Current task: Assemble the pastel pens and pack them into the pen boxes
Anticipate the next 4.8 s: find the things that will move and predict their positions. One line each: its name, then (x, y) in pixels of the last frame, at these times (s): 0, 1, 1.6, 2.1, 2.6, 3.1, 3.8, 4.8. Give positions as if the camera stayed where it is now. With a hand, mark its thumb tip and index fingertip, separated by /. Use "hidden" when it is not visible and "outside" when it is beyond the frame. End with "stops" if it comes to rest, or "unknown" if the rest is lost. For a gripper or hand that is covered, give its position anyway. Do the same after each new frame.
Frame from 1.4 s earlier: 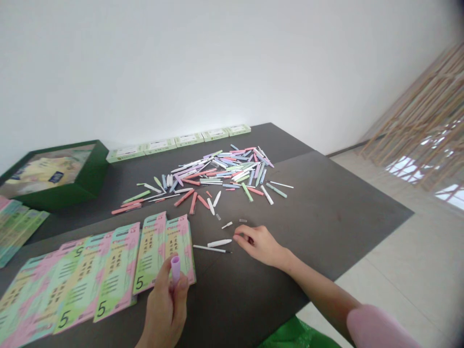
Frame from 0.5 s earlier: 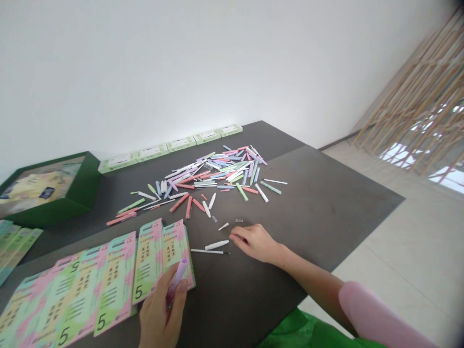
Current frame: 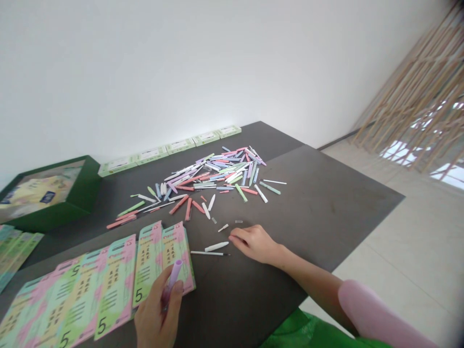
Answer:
purple pen barrel: (173, 278) (178, 280) (180, 276) (176, 275) (154, 247) (161, 240) hidden (157, 239)
white pen refill: (275, 182) (275, 182) (275, 182) (268, 182) hidden hidden hidden (264, 179)
left hand: (175, 283)/(172, 270) (179, 285)/(179, 270) (180, 284)/(185, 275) (177, 280)/(182, 279) (166, 260)/(176, 265) (161, 234)/(168, 227) unknown
right hand: (231, 238)/(233, 241) (232, 236)/(234, 238) (268, 184)/(269, 174) (269, 183)/(272, 181) (219, 145)/(216, 159) (189, 114)/(206, 148) (248, 157)/(249, 169) (260, 159)/(262, 169)

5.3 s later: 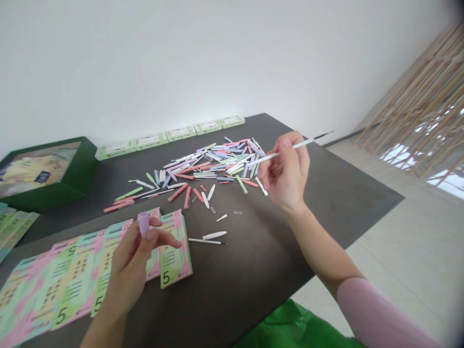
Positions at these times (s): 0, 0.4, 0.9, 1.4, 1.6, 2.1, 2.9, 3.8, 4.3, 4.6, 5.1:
purple pen barrel: (144, 225) (153, 232) (168, 242) (162, 244) (161, 240) (158, 230) (145, 227) (152, 229) (156, 230) (161, 233) (154, 228)
white pen refill: (290, 148) (253, 146) hidden (161, 214) (161, 218) hidden (232, 179) (232, 205) (231, 208) (232, 209) (227, 207)
right hand: (280, 137)/(279, 151) (238, 125)/(238, 151) (151, 211)/(165, 216) (148, 217)/(149, 218) (148, 230)/(151, 223) (192, 171)/(200, 192) (224, 180)/(228, 190) (226, 196)/(229, 191) (241, 217)/(240, 214) stops

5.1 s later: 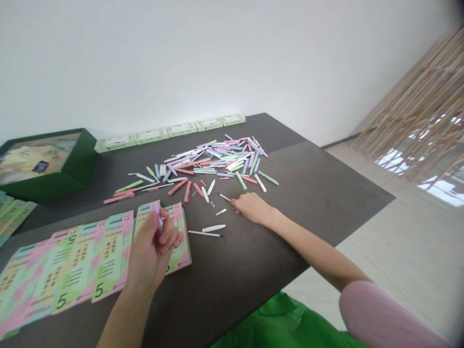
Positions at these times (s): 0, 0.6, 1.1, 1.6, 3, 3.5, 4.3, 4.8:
purple pen barrel: (157, 217) (169, 222) (177, 217) (172, 219) (167, 217) (165, 216) (164, 211) (198, 201)
left hand: (157, 210)/(169, 217) (169, 214)/(177, 217) (179, 219)/(183, 233) (175, 222)/(179, 231) (170, 220)/(175, 230) (169, 219)/(174, 229) (168, 198)/(174, 202) (196, 203)/(197, 202)
right hand: (238, 210)/(236, 209) (228, 206)/(227, 207) (160, 195)/(164, 197) (161, 207)/(169, 207) (158, 209)/(169, 207) (162, 211)/(157, 214) (195, 183)/(189, 193) (207, 185)/(193, 187)

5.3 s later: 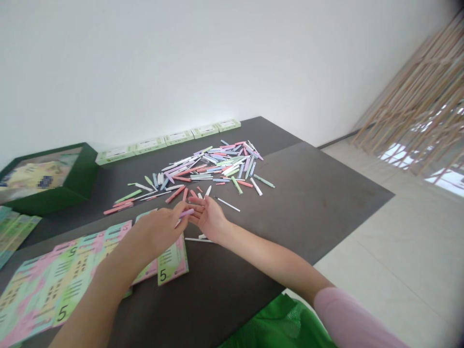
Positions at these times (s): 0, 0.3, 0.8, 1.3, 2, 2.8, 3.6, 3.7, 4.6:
purple pen barrel: (184, 217) (191, 216) (186, 217) (180, 215) (180, 230) (166, 235) (158, 229) (156, 229) (153, 230)
left hand: (186, 215)/(184, 209) (183, 221)/(185, 214) (178, 221)/(181, 216) (180, 217)/(183, 210) (177, 227)/(178, 220) (165, 230)/(173, 226) (172, 226)/(163, 225) (170, 226)/(162, 225) (170, 222)/(165, 238)
right hand: (204, 199)/(191, 199) (192, 206)/(183, 207) (186, 210)/(183, 215) (194, 203)/(183, 205) (181, 210)/(167, 217) (179, 224)/(177, 233) (177, 213)/(172, 220) (177, 217)/(170, 221) (154, 224)/(152, 218)

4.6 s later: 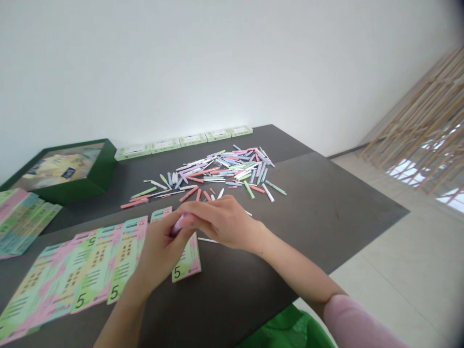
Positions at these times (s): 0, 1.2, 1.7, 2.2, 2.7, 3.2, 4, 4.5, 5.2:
purple pen barrel: (178, 225) (217, 202) (219, 203) (209, 202) (231, 189) (239, 200) (241, 207) stops
left hand: (194, 219)/(187, 234) (198, 250)/(201, 245) (206, 255)/(210, 254) (207, 259)/(210, 255) (212, 264)/(214, 258) (216, 266)/(218, 259) (219, 265)/(222, 260) (218, 261)/(220, 259) (242, 285)/(242, 285)
right hand: (182, 219)/(177, 213) (224, 197)/(227, 196) (231, 196)/(228, 193) (215, 203)/(212, 200) (225, 188)/(227, 192) (234, 204)/(241, 201) (247, 244)/(260, 244) (250, 235)/(257, 243) (252, 251)/(260, 263)

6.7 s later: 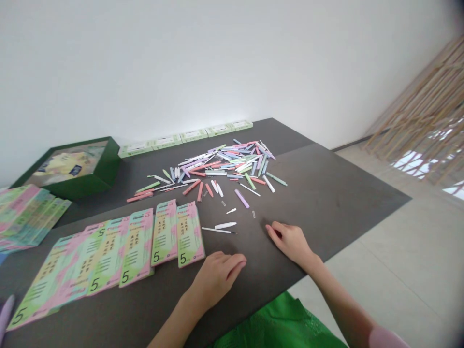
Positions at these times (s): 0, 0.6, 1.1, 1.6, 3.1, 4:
left hand: (243, 262)/(245, 264) (239, 260)/(240, 259) (240, 259)/(239, 260) (238, 258)/(237, 258) (142, 253)/(139, 247) (198, 248)/(199, 239)
right hand: (269, 226)/(276, 237) (267, 226)/(274, 237) (266, 226)/(273, 236) (268, 225)/(276, 238) (253, 187)/(260, 189) (252, 205)/(259, 205)

